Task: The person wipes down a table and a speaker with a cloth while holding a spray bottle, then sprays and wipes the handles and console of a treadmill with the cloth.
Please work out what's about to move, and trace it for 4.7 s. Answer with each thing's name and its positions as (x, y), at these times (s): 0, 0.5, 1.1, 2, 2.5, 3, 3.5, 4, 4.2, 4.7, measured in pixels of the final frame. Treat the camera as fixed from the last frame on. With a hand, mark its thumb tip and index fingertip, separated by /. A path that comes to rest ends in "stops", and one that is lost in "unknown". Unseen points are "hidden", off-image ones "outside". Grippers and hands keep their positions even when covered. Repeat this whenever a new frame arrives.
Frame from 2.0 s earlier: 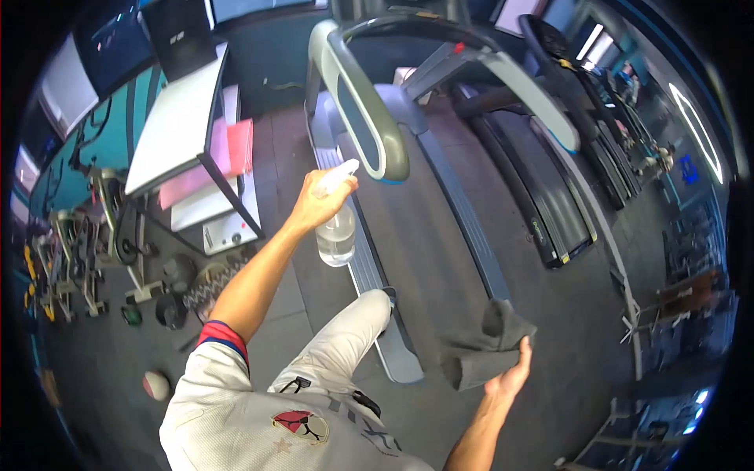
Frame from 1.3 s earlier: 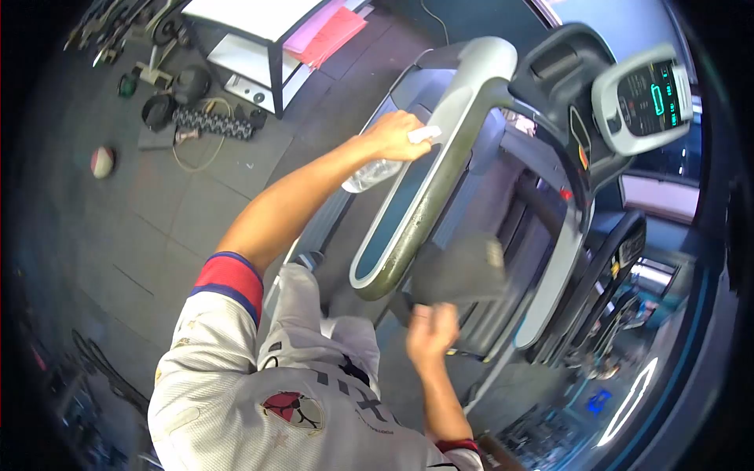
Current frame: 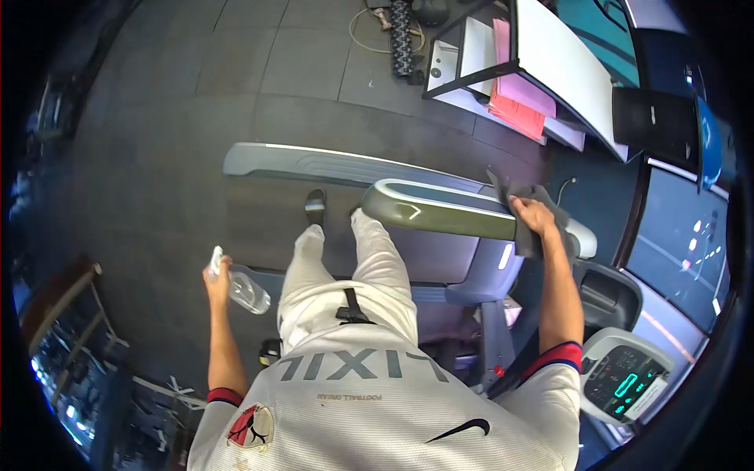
clear spray bottle: (242, 287) (223, 299) (212, 293) (244, 273) (286, 227) (607, 198) (565, 192) (425, 127) (383, 192) (432, 221)
dark gray cloth: (530, 218) (412, 189) (481, 224) (472, 219) (571, 227) (583, 240) (583, 241) (574, 220) (581, 218) (590, 233)
left hand: (225, 257)/(229, 261) (210, 273)/(213, 279) (196, 267)/(199, 270) (242, 240)/(236, 242) (281, 178)/(273, 186) (611, 209)/(604, 199) (582, 208)/(576, 200) (443, 107)/(425, 85) (396, 148)/(367, 129) (435, 164)/(411, 166)
right hand: (509, 199)/(511, 200) (351, 200)/(368, 186) (478, 196)/(479, 197) (414, 212)/(429, 202) (552, 231)/(557, 223) (590, 228)/(586, 230) (589, 228)/(584, 227) (569, 219)/(562, 218) (569, 218)/(563, 218) (585, 223)/(580, 225)

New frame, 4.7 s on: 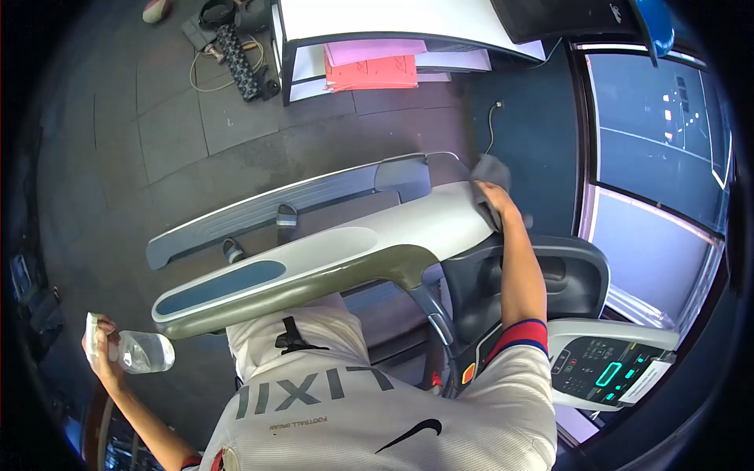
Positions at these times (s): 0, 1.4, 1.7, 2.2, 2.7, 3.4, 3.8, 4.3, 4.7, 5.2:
clear spray bottle: (137, 351) (125, 411) (132, 422) (129, 422) (127, 433) (146, 442) (131, 425) (135, 426) (150, 432) (136, 422)
dark gray cloth: (490, 188) (367, 238) (209, 278) (294, 273) (152, 325) (169, 296) (154, 306) (187, 293) (211, 283) (143, 303)
left hand: (99, 333)/(106, 327) (99, 412)/(101, 402) (111, 420)/(114, 414) (111, 423)/(113, 417) (112, 435)/(113, 428) (132, 443)/(133, 437) (116, 421)/(120, 416) (121, 423)/(124, 417) (136, 433)/(140, 427) (122, 420)/(125, 413)
right hand: (472, 181)/(473, 182) (327, 248)/(346, 227) (169, 280)/(184, 266) (275, 267)/(294, 260) (148, 342)/(142, 312) (155, 303)/(181, 277) (141, 326)/(151, 298) (166, 315)/(191, 269) (187, 262)/(207, 252) (144, 323)/(148, 300)

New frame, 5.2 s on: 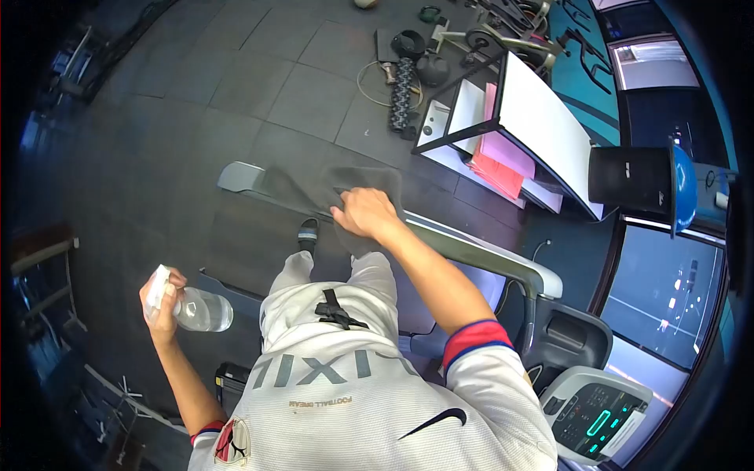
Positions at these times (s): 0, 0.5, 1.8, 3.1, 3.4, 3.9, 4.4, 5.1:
clear spray bottle: (196, 309) (182, 298) (315, 358) (276, 399) (254, 362) (274, 288) (432, 348) (521, 373)
dark gray cloth: (351, 200) (408, 208) (490, 287) (396, 253) (363, 253) (508, 274) (553, 351) (555, 338)
left hand: (173, 290)/(180, 286) (167, 280)/(172, 279) (311, 338)/(292, 320) (258, 398)/(252, 379) (230, 349)/(229, 331) (270, 260)/(275, 233) (460, 335)/(440, 313) (538, 367)/(521, 355)
right hand: (334, 216)/(349, 203) (396, 228)/(413, 221) (486, 296)/(498, 277) (367, 246)/(368, 256) (354, 275)/(357, 258) (483, 263)/(487, 265) (559, 370)/(544, 366) (546, 332)/(542, 331)

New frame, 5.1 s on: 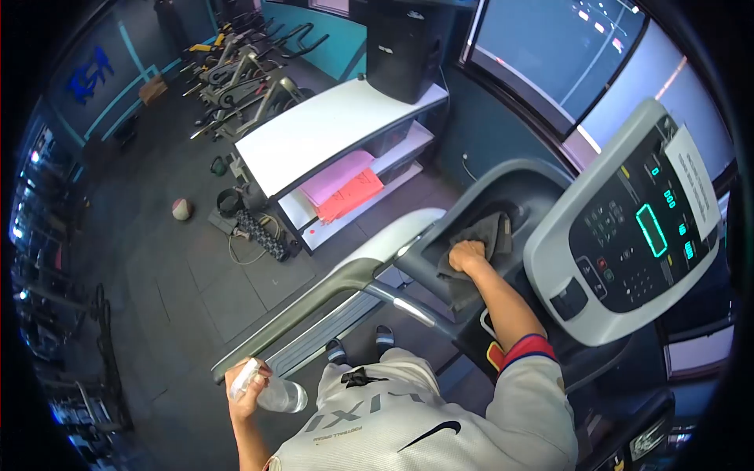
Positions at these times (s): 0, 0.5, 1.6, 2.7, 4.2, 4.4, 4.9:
clear spray bottle: (275, 392) (299, 344) (416, 245) (213, 318) (420, 215) (407, 216) (393, 235)
dark gray cloth: (481, 245) (481, 252) (511, 305) (505, 244) (554, 186) (553, 183) (514, 208)
left hand: (261, 381)/(266, 377) (307, 335)/(304, 329) (465, 220)/(455, 211) (205, 303)/(207, 309) (431, 221)/(437, 210) (418, 223)/(427, 209) (408, 242)/(413, 232)
right hand: (456, 259)/(460, 258) (456, 258)/(459, 258) (518, 291)/(522, 283) (488, 232)/(502, 221) (550, 163)/(567, 165) (554, 157)/(561, 166) (502, 189)/(509, 193)

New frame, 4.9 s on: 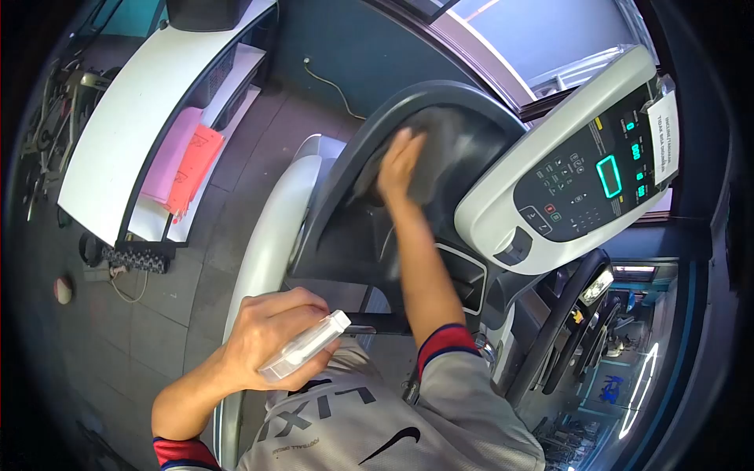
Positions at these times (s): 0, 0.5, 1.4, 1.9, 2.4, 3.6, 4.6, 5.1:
clear spray bottle: (304, 350) (291, 396) (260, 420) (226, 457) outside outside outside outside
dark gray cloth: (424, 153) (369, 211) (317, 241) (310, 253) (362, 221) (256, 291) (220, 392) (222, 416)
left hand: (330, 346)/(327, 325) (313, 390)/(305, 375) (283, 417)/(274, 400) (244, 451)/(238, 442) (262, 468)/(256, 459) outside outside outside
right hand: (402, 132)/(409, 130) (366, 216)/(367, 207) (301, 243)/(289, 215) (320, 280)/(320, 260) (355, 220)/(365, 219) (217, 323)/(222, 299) (229, 412)/(223, 394) (223, 428)/(223, 417)

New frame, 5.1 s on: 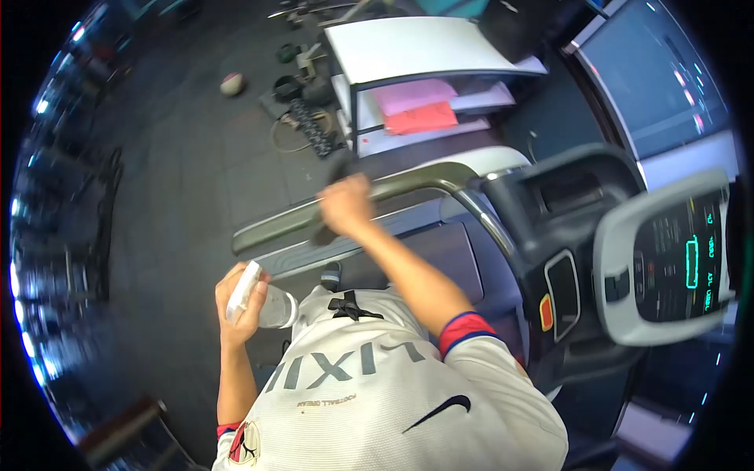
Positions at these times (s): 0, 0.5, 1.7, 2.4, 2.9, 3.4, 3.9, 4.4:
clear spray bottle: (266, 303) (283, 272) (517, 294) (404, 259) (357, 239) (333, 230) (322, 236) (319, 235)
dark gray cloth: (336, 194) (372, 230) (591, 352) (566, 223) (546, 216) (508, 212) (529, 250) (539, 196)
left hand: (266, 288)/(266, 283) (289, 277)/(300, 258) (530, 292)/(520, 287) (419, 251)/(409, 253) (371, 225)/(366, 228) (347, 217)/(343, 217) (336, 221)/(331, 220) (329, 217)/(323, 219)
right hand: (323, 199)/(331, 200) (414, 252)/(402, 224) (585, 352)/(592, 347) (540, 231)/(563, 217) (565, 203)/(551, 206) (467, 201)/(486, 208) (541, 260)/(549, 267) (525, 196)/(531, 193)

